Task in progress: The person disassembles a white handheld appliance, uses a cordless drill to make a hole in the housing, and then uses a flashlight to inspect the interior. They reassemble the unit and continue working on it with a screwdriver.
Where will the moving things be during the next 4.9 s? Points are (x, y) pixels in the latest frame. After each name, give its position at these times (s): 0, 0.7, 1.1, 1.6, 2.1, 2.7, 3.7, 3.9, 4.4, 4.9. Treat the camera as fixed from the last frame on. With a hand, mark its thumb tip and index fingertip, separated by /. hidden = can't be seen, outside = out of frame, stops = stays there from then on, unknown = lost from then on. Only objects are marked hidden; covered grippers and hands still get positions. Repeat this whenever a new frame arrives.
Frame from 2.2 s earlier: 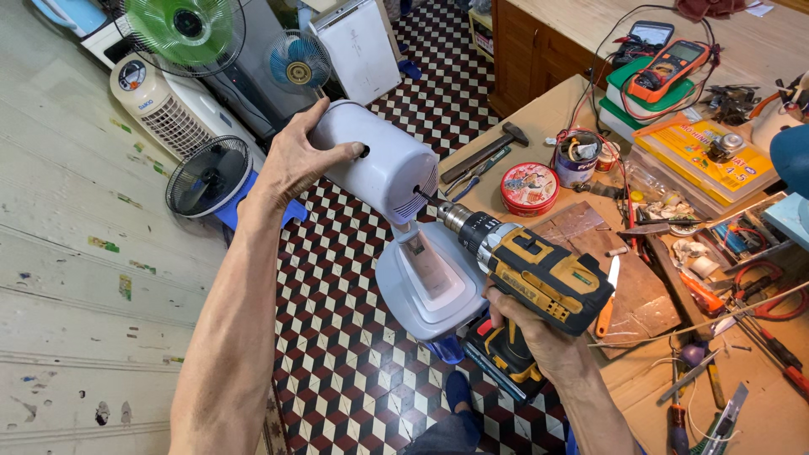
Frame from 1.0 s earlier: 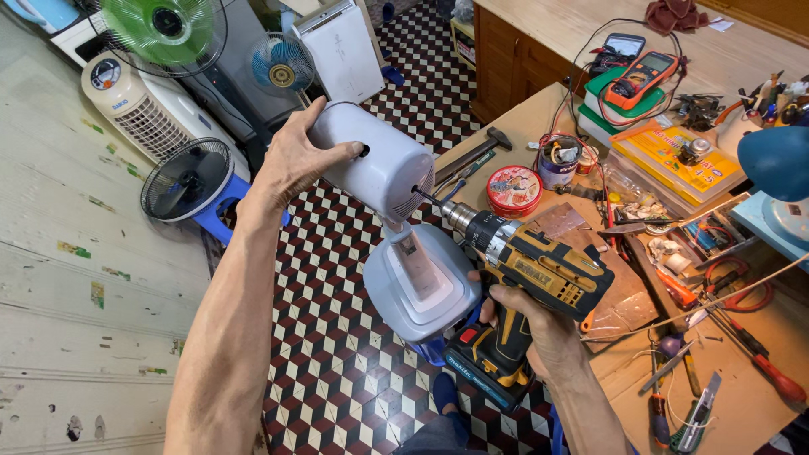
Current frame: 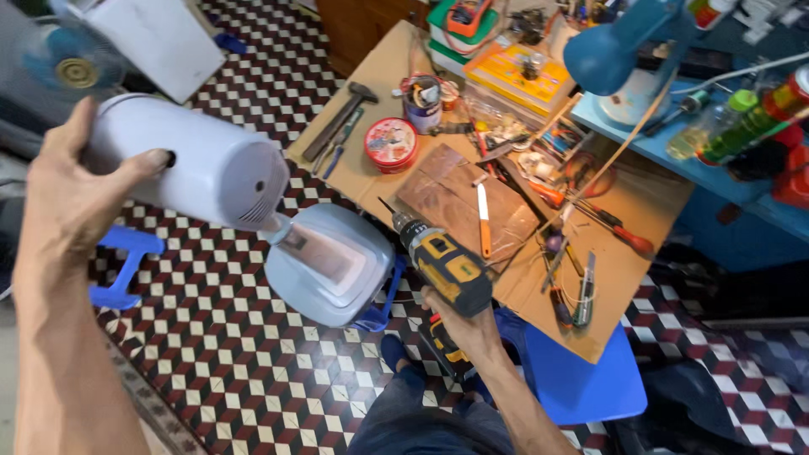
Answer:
white stand fan body: (202, 171) (199, 182) (195, 175) (244, 168) (263, 174) (264, 180) (267, 105) (294, 121) (340, 172) (357, 175)
yellow and black cordless drill: (445, 272) (499, 234) (511, 236) stops
left hand: (159, 169)/(85, 110) (176, 187)/(84, 125) (169, 183)/(78, 110) (215, 159)/(122, 97) (215, 165)/(127, 103) (204, 175)/(82, 111) (217, 19)/outside (261, 44)/outside (273, 139)/(264, 110) (280, 312)/(243, 268)
right hand: (426, 292)/(427, 285) (504, 266)/(515, 220) (532, 236)/(521, 195) (410, 203)/(412, 159) (287, 247)/(288, 215) (293, 188)/(286, 174) (216, 165)/(235, 158) (229, 165)/(249, 159) (288, 206)/(314, 199) (294, 196)/(323, 192)

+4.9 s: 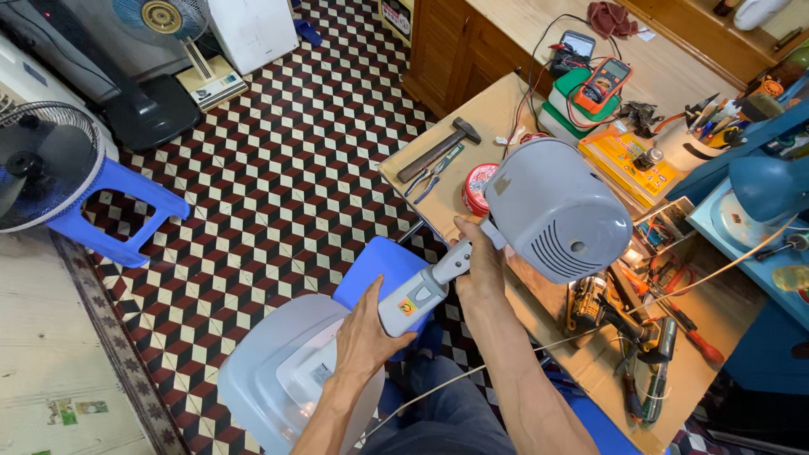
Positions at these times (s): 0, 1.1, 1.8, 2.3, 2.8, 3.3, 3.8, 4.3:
white stand fan body: (537, 221) (568, 206) (569, 153) (554, 115) (557, 122) (582, 164) (597, 204) (599, 198)
left hand: (410, 336)/(377, 277) (401, 222)/(417, 191) (428, 186)/(432, 158) (469, 147)/(465, 128) (472, 144)/(469, 127) (486, 164)/(491, 147) (494, 180)/(512, 165) (495, 184)/(510, 166)
right hand: (461, 222)/(480, 223) (510, 187)/(507, 197) (517, 140)/(518, 153) (510, 142)/(506, 147) (541, 144)/(542, 145) (558, 218)/(546, 221) (557, 257)/(555, 257) (683, 212)/(682, 217)

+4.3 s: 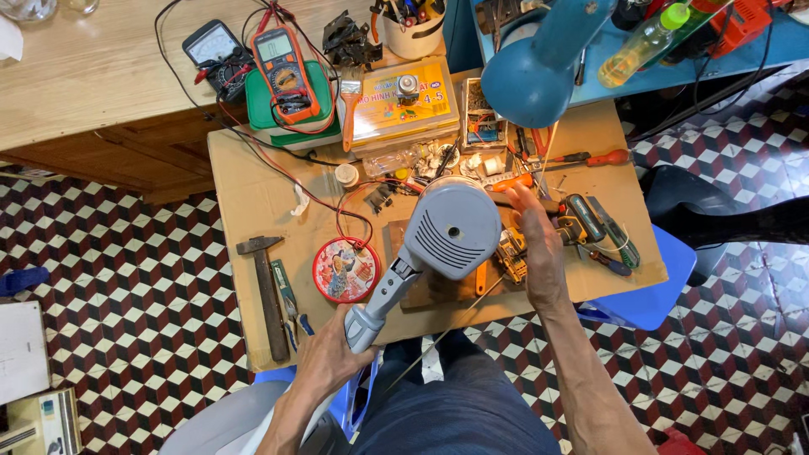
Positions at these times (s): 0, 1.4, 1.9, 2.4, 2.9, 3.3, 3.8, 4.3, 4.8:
white stand fan body: (446, 234) (442, 261) (441, 257) (448, 257) (451, 260) (460, 242) (456, 247) (457, 242) (459, 241)
yellow and black cordless drill: (518, 246) (518, 246) (518, 246) (518, 246) (518, 246) (518, 246) (518, 246) (496, 261) (510, 263)
left hand: (373, 353)/(358, 308) (372, 377)/(357, 339) (375, 367)/(362, 321) (439, 322)/(382, 251) (478, 294)/(422, 225) (477, 271)/(420, 218) (474, 282)/(412, 236) stops
right hand: (526, 217)/(520, 190) (482, 234)/(474, 218) (479, 233)/(471, 217) (482, 233)/(478, 214) (516, 222)/(508, 212) (558, 232)/(558, 224) (585, 177)/(582, 180) (509, 258)/(505, 246) (602, 210)/(598, 208)

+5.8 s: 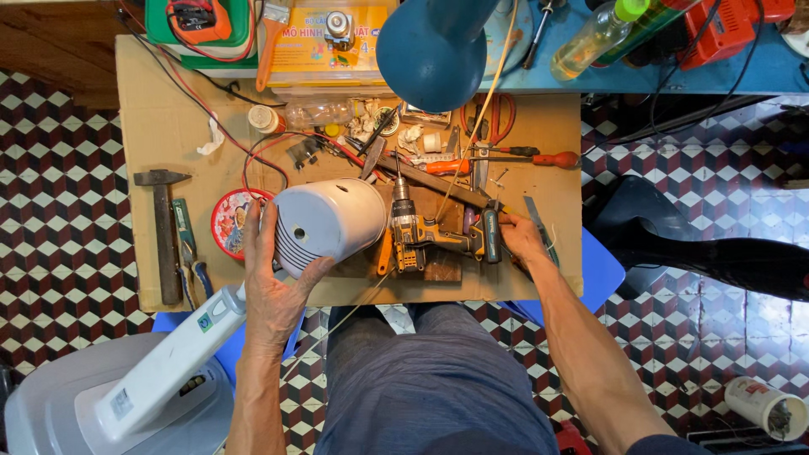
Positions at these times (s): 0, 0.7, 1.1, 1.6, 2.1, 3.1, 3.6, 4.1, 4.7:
white stand fan body: (322, 225) (326, 227) (313, 231) (298, 241) (289, 244) (298, 236) stops
metal tweezers: hidden hidden (540, 202) (422, 233) (324, 251) (298, 245) (303, 247) (301, 251) (304, 242)
right hand: (504, 221)/(501, 218) (501, 222)/(500, 220) (546, 199)/(552, 193) (416, 236)/(398, 224) (300, 263)/(302, 243) (283, 252)/(278, 238) (288, 256)/(284, 239) (288, 260)/(280, 242) (291, 255)/(286, 235)

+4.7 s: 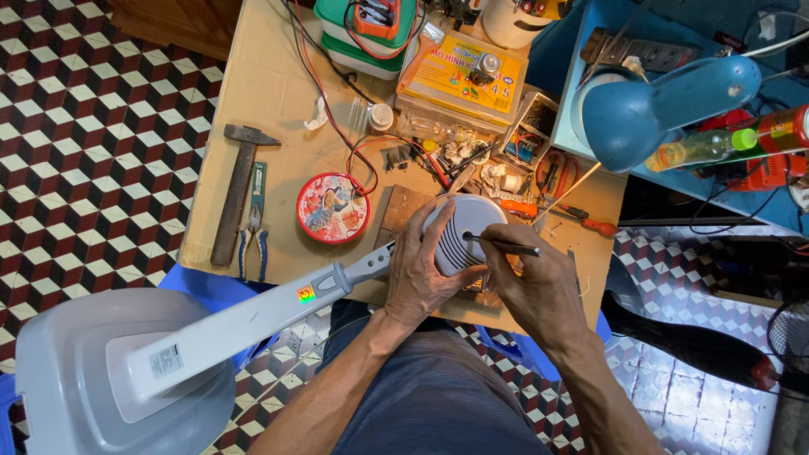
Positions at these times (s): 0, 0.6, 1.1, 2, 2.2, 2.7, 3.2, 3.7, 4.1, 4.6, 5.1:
metal tweezers: (506, 245) (494, 256) (501, 250) (505, 248) (506, 249) (490, 255) (498, 250) (501, 260) (499, 259) (494, 258) (498, 250)
right hand: (485, 253)/(487, 234) (481, 256)/(479, 243) (483, 255)/(484, 239) (485, 254)/(487, 236) (488, 256)/(489, 238) (474, 259)/(473, 244) (480, 257)/(479, 241) (480, 264)/(479, 245) (479, 259)/(478, 244) (474, 258)/(475, 244) (479, 254)/(482, 237)

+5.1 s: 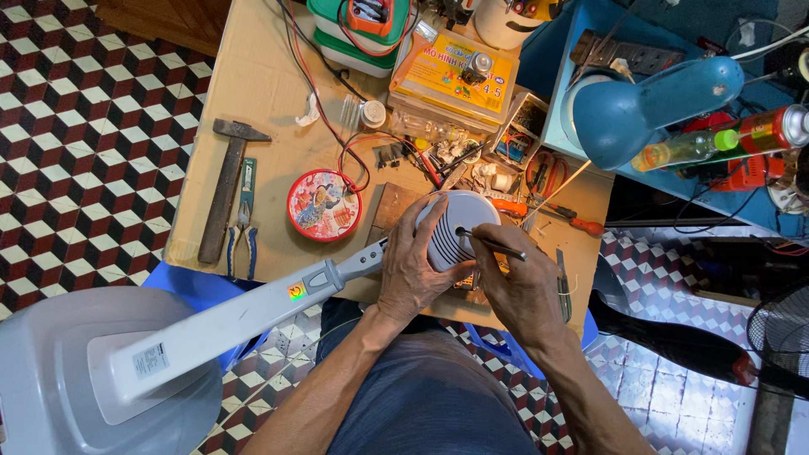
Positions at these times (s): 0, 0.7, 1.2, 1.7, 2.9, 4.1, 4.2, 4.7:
metal tweezers: (494, 244) (494, 247) (496, 247) (518, 252) (582, 251) hidden hidden hidden
left hand: (480, 273)/(442, 199) (481, 272)/(443, 201) (482, 275)/(445, 201) (485, 272)/(447, 199) (533, 290)/(533, 284) (527, 249)/(514, 267) (535, 249)/(522, 269) (593, 251)/(585, 252)
right hand: (475, 248)/(478, 231) (475, 253)/(476, 238) (477, 251)/(480, 237) (493, 253)/(499, 236) (575, 260)/(576, 263) (653, 178)/(646, 173) (643, 180)/(653, 166) (738, 165)/(791, 142)

